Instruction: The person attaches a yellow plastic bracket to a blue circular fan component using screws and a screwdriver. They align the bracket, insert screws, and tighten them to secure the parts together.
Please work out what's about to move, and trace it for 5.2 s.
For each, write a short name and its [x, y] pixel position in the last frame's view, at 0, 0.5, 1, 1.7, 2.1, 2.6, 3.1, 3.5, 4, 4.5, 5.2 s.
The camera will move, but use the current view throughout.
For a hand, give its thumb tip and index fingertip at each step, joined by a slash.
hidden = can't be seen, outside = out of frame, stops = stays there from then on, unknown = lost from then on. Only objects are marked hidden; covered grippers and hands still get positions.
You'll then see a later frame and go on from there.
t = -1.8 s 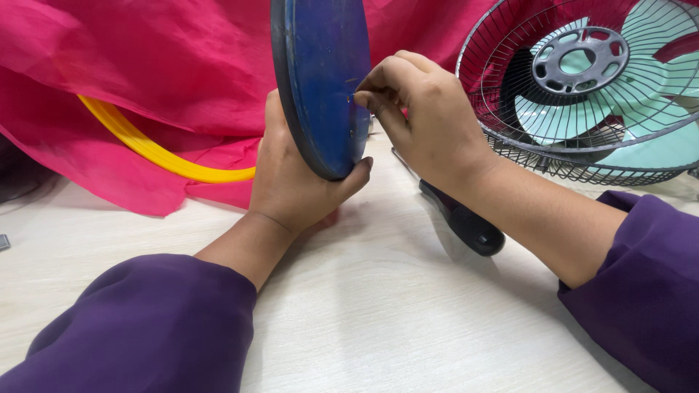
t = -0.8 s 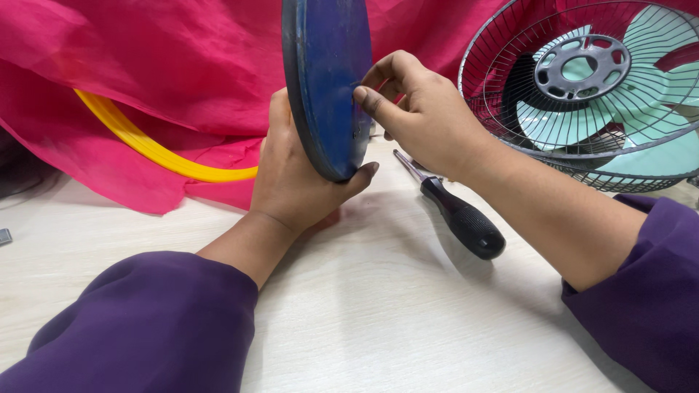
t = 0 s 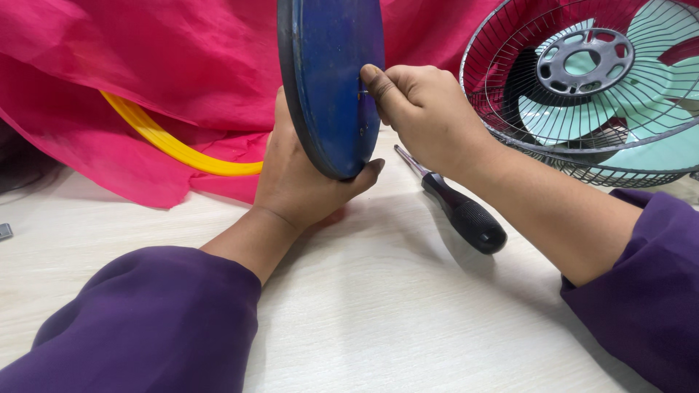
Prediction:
blue circular base: [332, 68] [332, 70] [326, 66] [327, 67] [333, 72] [332, 72] [325, 70] [323, 75] [296, 82] [301, 79] [304, 83]
yellow curved plastic bracket: [199, 162] [195, 165] [189, 163] [190, 165] [196, 164] [194, 164] [186, 162] [179, 162] [150, 162] [165, 157] [169, 160]
black-handled screwdriver: [454, 203] [454, 203] [454, 203] [454, 203] [454, 203] [454, 203] [454, 203] [480, 197] [456, 153] [433, 165] [431, 167]
small metal screw: [364, 92] [363, 91] [362, 90] [361, 93] [360, 85] [362, 96] [355, 96] [348, 103] [315, 115] [323, 116] [326, 119]
left hand: [379, 168]/[325, 84] [376, 168]/[333, 87] [373, 166]/[327, 87] [371, 169]/[337, 91] [374, 172]/[339, 91] [373, 172]/[332, 88] [364, 167]/[329, 94] [354, 173]/[314, 90] [307, 171]/[262, 76] [315, 175]/[278, 85] [316, 178]/[281, 90]
right hand: [363, 73]/[372, 113] [364, 85]/[380, 92] [360, 94]/[372, 80] [358, 97]/[366, 89] [361, 93]/[371, 103] [361, 99]/[367, 109] [399, 149]/[438, 162] [458, 195]/[452, 161] [464, 177]/[459, 139] [438, 190]/[435, 153] [440, 192]/[436, 154]

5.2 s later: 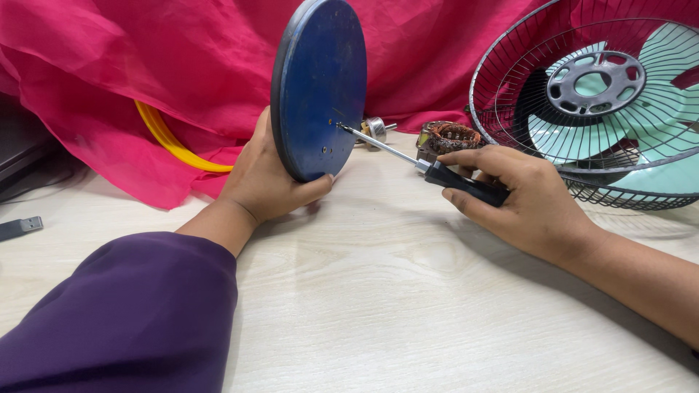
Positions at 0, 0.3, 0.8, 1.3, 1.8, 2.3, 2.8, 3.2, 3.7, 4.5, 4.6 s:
blue circular base: [319, 90] [324, 93] [325, 92] [324, 92] [332, 99] [339, 99] [341, 91] [348, 95] [344, 93] [347, 104] [347, 105]
yellow curved plastic bracket: [188, 158] [193, 157] [196, 157] [196, 158] [199, 155] [207, 149] [210, 145] [215, 145] [211, 148] [206, 149] [206, 150]
black-handled screwdriver: [439, 174] [444, 162] [446, 166] [445, 167] [442, 165] [445, 168] [452, 162] [459, 163] [449, 163] stops
small metal screw: [339, 124] [341, 126] [343, 129] [342, 128] [345, 133] [348, 132] [354, 125] [359, 128] [357, 127] [353, 135] [353, 135]
left hand: [327, 181]/[297, 96] [328, 183]/[302, 97] [328, 185]/[305, 96] [329, 184]/[307, 99] [330, 187]/[310, 99] [332, 189]/[320, 103] [339, 181]/[324, 95] [341, 183]/[328, 97] [342, 182]/[326, 96] [341, 190]/[327, 103] [340, 190]/[328, 102]
right hand: [447, 199]/[444, 162] [453, 190]/[450, 152] [458, 190]/[455, 156] [457, 191]/[454, 156] [458, 180]/[458, 159] [455, 184]/[461, 172] [456, 183]/[469, 160] [457, 186]/[479, 153] [463, 178]/[467, 147] [453, 190]/[473, 152] [454, 189]/[474, 157]

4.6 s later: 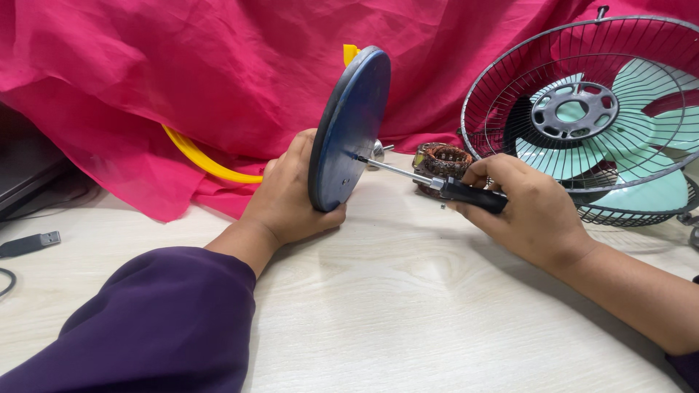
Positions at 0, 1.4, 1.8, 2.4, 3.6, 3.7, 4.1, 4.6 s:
blue circular base: [351, 129] [350, 121] [353, 115] [357, 113] [361, 113] [363, 117] [360, 112] [358, 113]
yellow curved plastic bracket: [216, 170] [219, 165] [218, 161] [218, 160] [222, 153] stops
small metal screw: [356, 157] [354, 152] [357, 148] [360, 144] [361, 145] [361, 147] [359, 141] [358, 141]
left hand: [343, 208]/[333, 126] [340, 209]/[342, 161] [342, 205]/[342, 147] [344, 203]/[340, 131] stops
right hand: [452, 209]/[470, 178] [445, 215]/[460, 184] [453, 200]/[456, 188] [452, 202]/[456, 184] [445, 216]/[455, 179] [445, 218]/[463, 179] [446, 208]/[455, 186] [454, 202]/[457, 185]

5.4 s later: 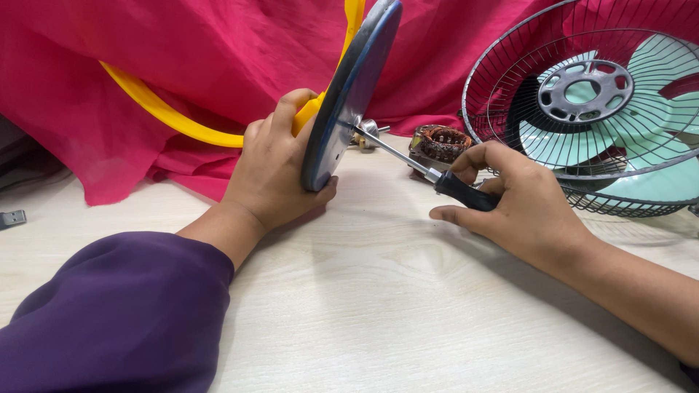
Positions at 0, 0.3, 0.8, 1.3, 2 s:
right hand: [443, 206]/[458, 177] [450, 192]/[454, 176] [446, 200]/[453, 178] [441, 206]/[454, 173] [448, 198]/[466, 171]

